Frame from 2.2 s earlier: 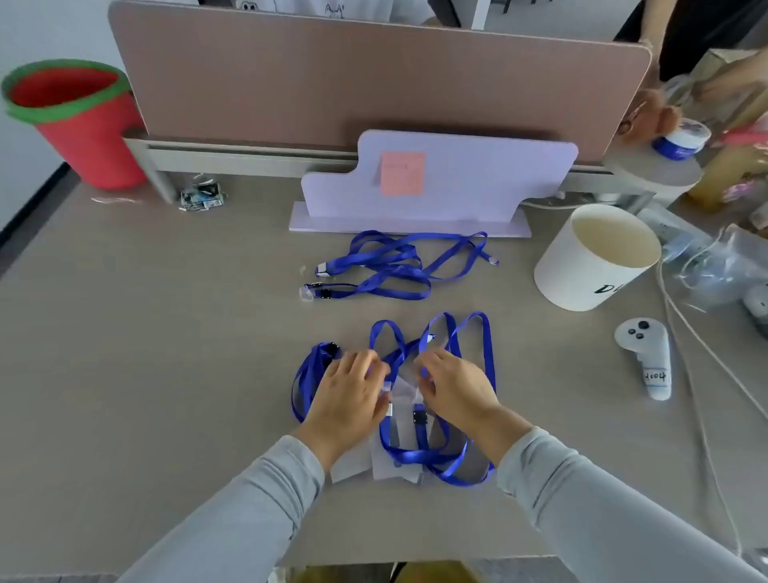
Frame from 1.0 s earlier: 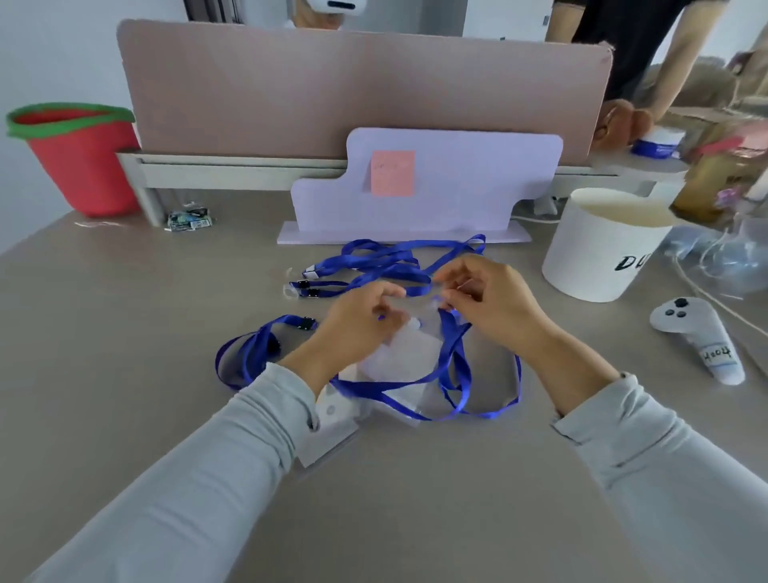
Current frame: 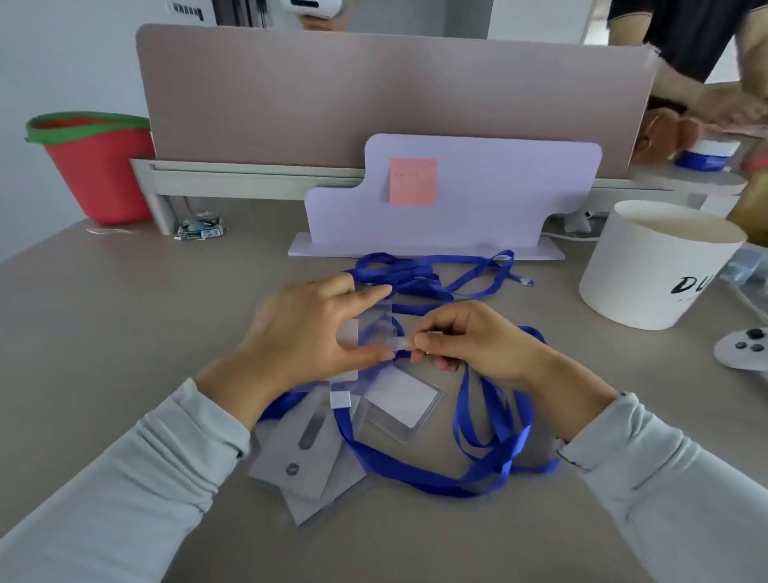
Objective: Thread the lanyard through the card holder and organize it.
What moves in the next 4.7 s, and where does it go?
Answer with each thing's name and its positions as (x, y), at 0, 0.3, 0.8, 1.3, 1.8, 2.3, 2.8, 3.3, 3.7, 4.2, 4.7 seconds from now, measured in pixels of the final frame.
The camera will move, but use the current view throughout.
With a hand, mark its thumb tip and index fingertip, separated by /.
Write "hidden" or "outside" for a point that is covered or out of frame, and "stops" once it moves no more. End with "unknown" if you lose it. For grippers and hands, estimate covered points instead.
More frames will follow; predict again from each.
clear card holder with blank white card: (364, 337) (318, 355) (237, 347) (288, 327) (300, 324) (313, 334) (316, 341) (327, 416) (445, 434) (495, 356) (649, 353)
narrow blue lanyard: (492, 415) (506, 356) (493, 345) (506, 360) (499, 366) (503, 370) (503, 367) (474, 365) (564, 357) (637, 337) outside
left hand: (397, 354)/(389, 292) (353, 368)/(343, 304) (338, 357)/(337, 358) (341, 361)/(348, 346) (337, 355)/(341, 367) (328, 345)/(322, 355) (329, 356)/(332, 314) (405, 343)/(411, 332) (552, 406)/(525, 409) (589, 309)/(599, 323) outside
right hand: (411, 340)/(404, 350) (370, 361)/(362, 371) (362, 359)/(349, 358) (363, 354)/(345, 352) (359, 355)/(340, 352) (362, 348)/(341, 349) (366, 348)/(351, 360) (460, 278)/(460, 265) (583, 276)/(603, 260) (630, 365)/(631, 310) outside/(757, 368)

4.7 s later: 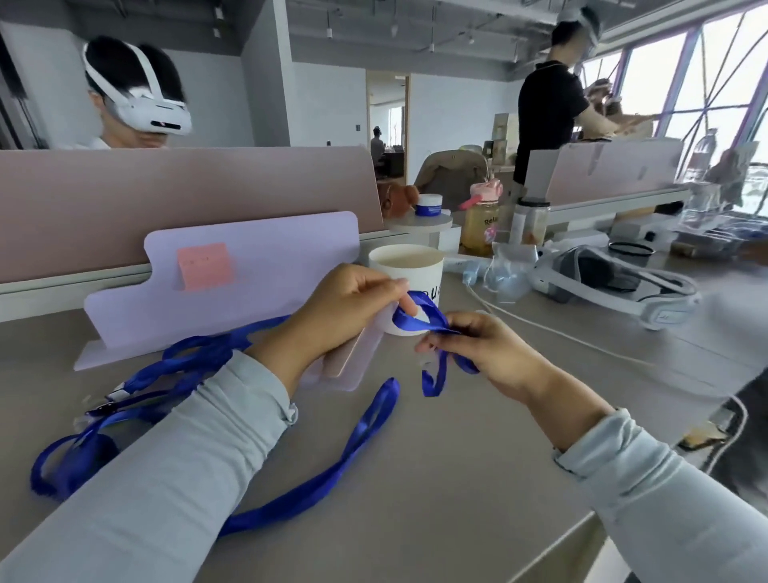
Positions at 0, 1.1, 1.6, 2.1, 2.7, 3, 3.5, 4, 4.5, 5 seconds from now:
clear card holder with blank white card: (348, 358) (278, 405) (52, 439) outside outside outside outside (62, 422) (104, 419) (99, 425)
narrow blue lanyard: (428, 325) (444, 423) stops
blue lanyard with white clasp: (204, 352) (204, 352) (204, 352) (204, 352) (204, 352) (204, 352) (204, 352) (157, 354) (194, 339) (188, 340)
left hand: (403, 277)/(419, 308) (295, 345)/(294, 349) (59, 375)/(58, 378) outside outside outside (8, 382)/(11, 379) (69, 367)/(79, 347) (129, 395)/(110, 340) (134, 406)/(108, 339)
right hand: (426, 344)/(420, 344) (356, 373)/(353, 364) (189, 385)/(186, 384) (113, 385)/(112, 386) (108, 384)/(97, 388) (112, 353)/(111, 353) (109, 344)/(107, 357) (158, 340)/(150, 334) (145, 387)/(130, 379) (139, 395)/(124, 386)

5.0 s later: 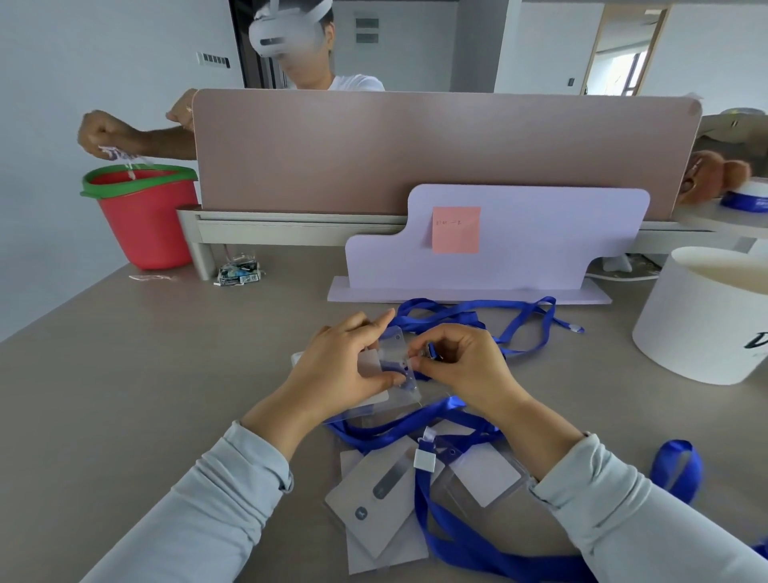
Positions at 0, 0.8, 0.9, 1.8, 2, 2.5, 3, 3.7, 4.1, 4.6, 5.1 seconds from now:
clear card holder with blank white card: (378, 379) (365, 369) (365, 370) (350, 400) (351, 398) (353, 398) (428, 408) (662, 465) (687, 472) (684, 419) (638, 347)
narrow blue lanyard: outside outside outside outside outside outside outside outside outside outside (760, 247)
blue lanyard with white clasp: (462, 316) (462, 316) (461, 317) (458, 318) (460, 318) (460, 317) (485, 335) (524, 350) (533, 361) (518, 348) (505, 318)
left hand: (409, 372)/(395, 294) (393, 354)/(381, 300) (395, 358)/(382, 305) (400, 360)/(395, 361) (395, 358)/(392, 360) (401, 357)/(396, 354) (457, 328)/(449, 343) (685, 381)/(663, 400) (706, 379)/(686, 398) (687, 336)/(676, 347) (607, 298)/(621, 283)
right hand: (410, 360)/(406, 350) (410, 363)/(402, 340) (403, 366)/(399, 344) (399, 367)/(393, 359) (398, 365)/(389, 356) (403, 356)/(397, 357) (524, 331)/(512, 332) outside outside outside outside

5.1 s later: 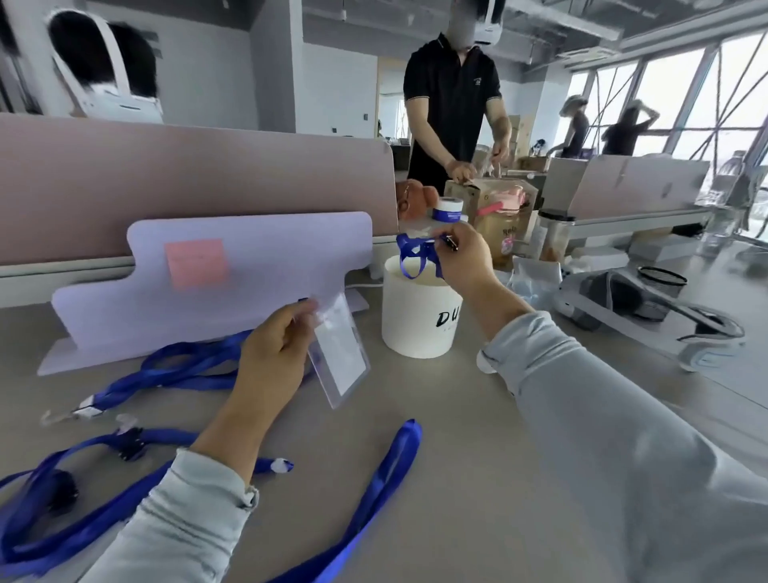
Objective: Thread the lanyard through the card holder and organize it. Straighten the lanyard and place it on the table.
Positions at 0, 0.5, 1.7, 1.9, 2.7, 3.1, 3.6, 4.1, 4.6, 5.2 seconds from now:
clear card holder with blank white card: (337, 351) (322, 344) outside hidden hidden hidden hidden hidden hidden hidden
blue lanyard with white clasp: (210, 355) (203, 350) outside outside hidden hidden outside outside outside outside
left hand: (304, 315)/(317, 299) (288, 316)/(306, 295) outside outside unknown
right hand: (448, 241)/(438, 235) (421, 249)/(417, 241) outside outside unknown

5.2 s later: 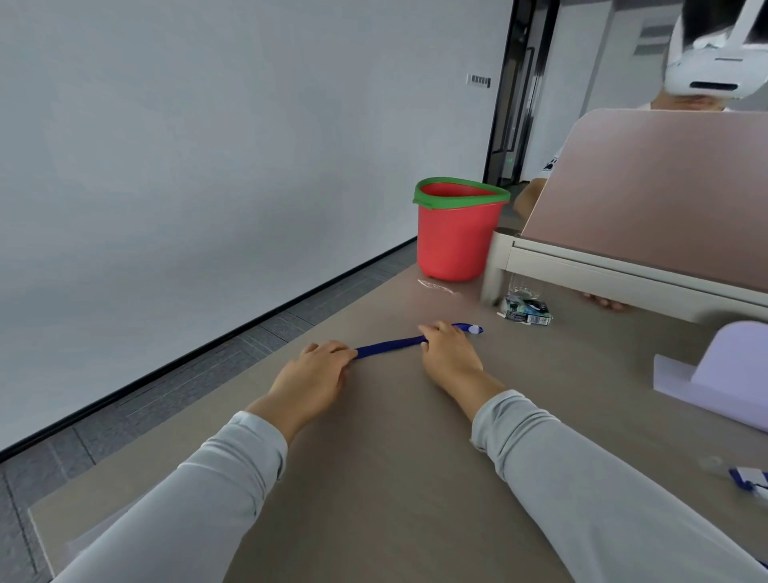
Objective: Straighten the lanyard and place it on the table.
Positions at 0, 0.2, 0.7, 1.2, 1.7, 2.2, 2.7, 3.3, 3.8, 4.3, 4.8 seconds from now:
clear card holder with blank white card: (94, 536) (94, 536) (94, 536) (94, 536) (94, 536) (94, 536) (94, 536) (164, 528) (130, 499) (82, 523) (18, 515)
blue lanyard with white clasp: (386, 346) (366, 346) (345, 348) (345, 347) (343, 351) (345, 364) (335, 353) stops
left hand: (344, 361)/(360, 346) (327, 357)/(337, 341) (321, 358)/(322, 352) (323, 359)/(334, 326) (332, 354)/(331, 356) (331, 350)/(347, 345) (304, 362)/(318, 348) (165, 508)/(181, 491) (163, 495)/(161, 441) (159, 494)/(152, 442) (189, 459)/(186, 410)
right hand: (431, 341)/(423, 328) (431, 330)/(418, 313) (407, 321)/(400, 313) (369, 329)/(377, 319) (364, 337)/(355, 336) (361, 331)/(367, 324) (342, 350)/(373, 316) (284, 395)/(333, 351) (267, 386)/(318, 340) (263, 383)/(310, 338) (281, 368)/(320, 331)

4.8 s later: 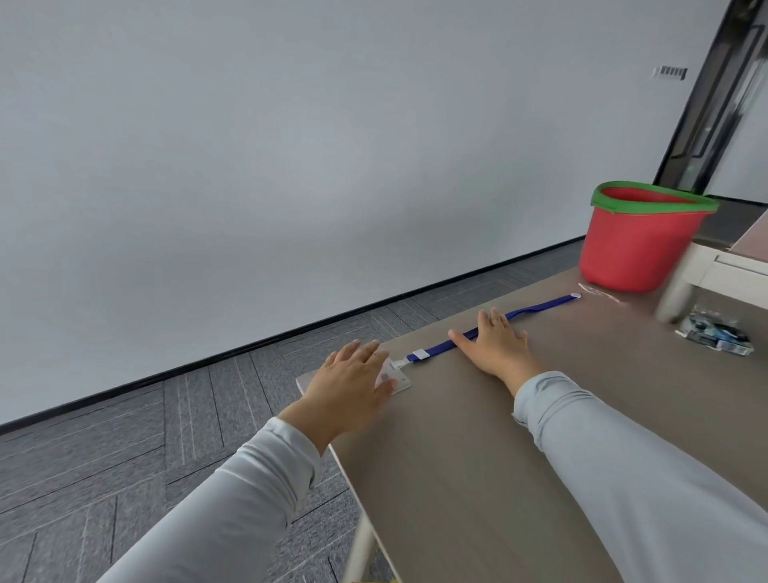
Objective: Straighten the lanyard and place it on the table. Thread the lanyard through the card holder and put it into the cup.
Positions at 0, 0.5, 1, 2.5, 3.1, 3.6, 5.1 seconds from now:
left hand: (396, 377)/(389, 344) (481, 338)/(486, 338) (477, 335)/(486, 337) outside unknown
right hand: (451, 332)/(483, 310) (503, 315)/(530, 306) (509, 314)/(529, 297) unknown

